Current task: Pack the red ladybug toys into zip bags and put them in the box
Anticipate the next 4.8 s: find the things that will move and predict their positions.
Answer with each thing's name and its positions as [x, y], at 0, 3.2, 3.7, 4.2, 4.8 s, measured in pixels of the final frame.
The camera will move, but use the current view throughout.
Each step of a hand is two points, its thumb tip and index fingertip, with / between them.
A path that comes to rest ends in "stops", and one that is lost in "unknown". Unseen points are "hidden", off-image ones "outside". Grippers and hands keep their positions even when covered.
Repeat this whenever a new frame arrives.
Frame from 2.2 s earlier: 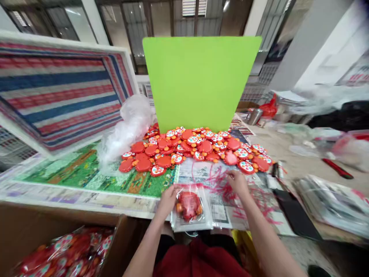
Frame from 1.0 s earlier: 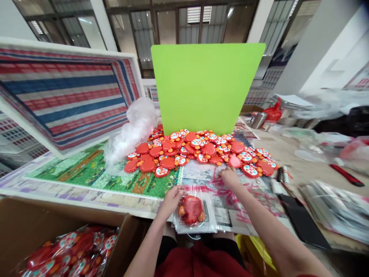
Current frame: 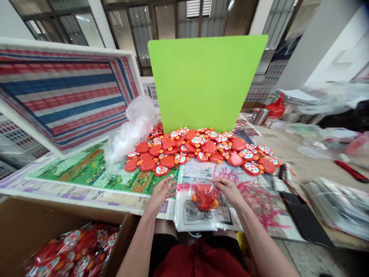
red ladybug toy: hidden [146, 146] [146, 146] [149, 153] [183, 176]
red ladybug toy: hidden [178, 181] [186, 182] stops
left hand: [174, 184]/[173, 179] [164, 164]/[165, 161] [150, 151]/[154, 148] [151, 157]/[148, 155] [183, 186]/[177, 180]
right hand: [214, 183]/[211, 182] [193, 197]/[189, 199] [193, 198]/[188, 200] [192, 198]/[187, 200] [202, 180]/[192, 179]

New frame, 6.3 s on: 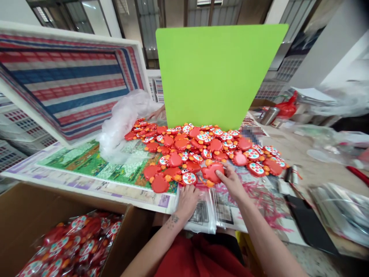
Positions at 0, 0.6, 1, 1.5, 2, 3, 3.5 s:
red ladybug toy: [214, 173] [199, 187] [198, 192] [196, 193] [198, 216] [197, 211] [193, 206]
clear zip bag: [200, 210] [201, 213] [200, 212] [198, 219] [198, 213] [197, 212] [195, 207]
left hand: [198, 196]/[198, 195] [200, 196]/[198, 197] [199, 196]/[197, 197] [196, 202]/[194, 202] [196, 196]/[196, 198] [192, 193]/[198, 193] [186, 191]/[188, 190]
right hand: [216, 171]/[217, 163] [195, 181]/[190, 179] [208, 186]/[206, 183] [208, 196]/[203, 186] [208, 189]/[206, 180] [193, 189]/[186, 182] [239, 176]/[236, 174]

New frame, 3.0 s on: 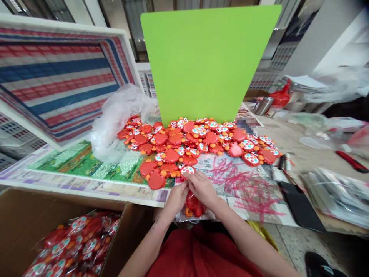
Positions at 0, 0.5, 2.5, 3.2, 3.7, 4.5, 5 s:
red ladybug toy: [155, 179] [155, 179] [166, 172] [196, 174] [198, 186] [196, 194] [197, 196]
clear zip bag: hidden hidden [197, 204] [198, 206] [198, 203] [198, 210] [199, 213]
left hand: [189, 187]/[195, 186] [183, 185]/[185, 185] [191, 196]/[196, 193] [197, 193]/[198, 192] [195, 187]/[196, 189] [193, 191]/[193, 191] [196, 198]/[193, 198]
right hand: [189, 182]/[182, 176] [235, 167]/[231, 165] [169, 176]/[168, 168] [199, 174]/[201, 163] [208, 177]/[209, 184] [205, 186]/[205, 190] [208, 183]/[207, 187]

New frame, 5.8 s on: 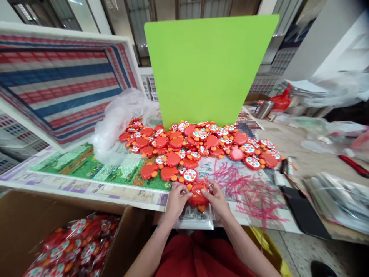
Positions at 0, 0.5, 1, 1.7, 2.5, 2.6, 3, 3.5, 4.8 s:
red ladybug toy: [198, 195] [201, 202] [194, 205] [198, 206] [196, 207] [197, 208] [194, 208] [195, 204] hidden
left hand: [190, 193]/[188, 194] [193, 198]/[187, 198] [186, 192]/[183, 186] [190, 189]/[192, 186] [188, 192]/[187, 192] [189, 193]/[188, 193] [186, 191]/[184, 192] [187, 188]/[186, 187] [81, 206]/[77, 194]
right hand: [203, 188]/[205, 179] [198, 186]/[194, 191] [201, 185]/[195, 176] [191, 186]/[185, 180] [226, 181]/[223, 179] [213, 183]/[212, 181] [226, 178]/[223, 179] [229, 184]/[225, 181] [186, 185]/[185, 173]

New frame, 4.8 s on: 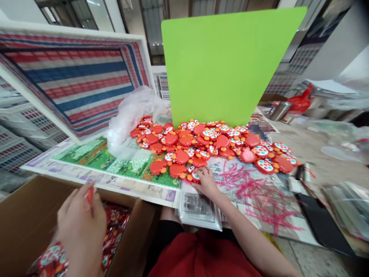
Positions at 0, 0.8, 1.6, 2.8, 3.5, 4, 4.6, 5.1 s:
red ladybug toy: [198, 175] [221, 176] [206, 178] [203, 204] [204, 206] [204, 205] [206, 202] hidden
left hand: [99, 194]/[96, 182] [200, 188]/[201, 189] [203, 189]/[202, 190] [198, 186]/[198, 188] [199, 189]/[202, 187] [198, 187]/[196, 189] [191, 185]/[192, 191] [98, 191]/[93, 179]
right hand: [194, 183]/[193, 172] [225, 177]/[224, 169] [205, 172]/[202, 167] [211, 181]/[207, 174] [222, 178]/[219, 175] [240, 180]/[233, 177] [220, 184]/[217, 188] [202, 167]/[207, 161]

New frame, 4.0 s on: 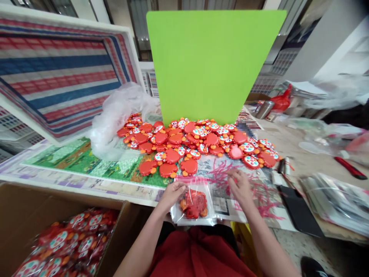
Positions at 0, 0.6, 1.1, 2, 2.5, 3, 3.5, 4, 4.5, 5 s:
red ladybug toy: [189, 165] [189, 165] [189, 166] [208, 175] [197, 175] [197, 188] [194, 206] [194, 206] [194, 206] [192, 204]
left hand: [188, 186]/[186, 188] [180, 185]/[182, 191] [75, 199]/[69, 186] [192, 187]/[190, 183] [195, 189]/[196, 187] [193, 185]/[194, 186] [184, 181]/[183, 177] [185, 186]/[188, 186] [188, 188]/[194, 186] [187, 188]/[186, 189]
right hand: [228, 177]/[222, 174] [210, 182]/[207, 186] [192, 166]/[197, 160] [213, 171]/[212, 167] [201, 171]/[198, 165] [205, 173]/[203, 175] [205, 179]/[201, 175] [194, 182]/[191, 180] [197, 180]/[192, 173] [235, 178]/[229, 171]

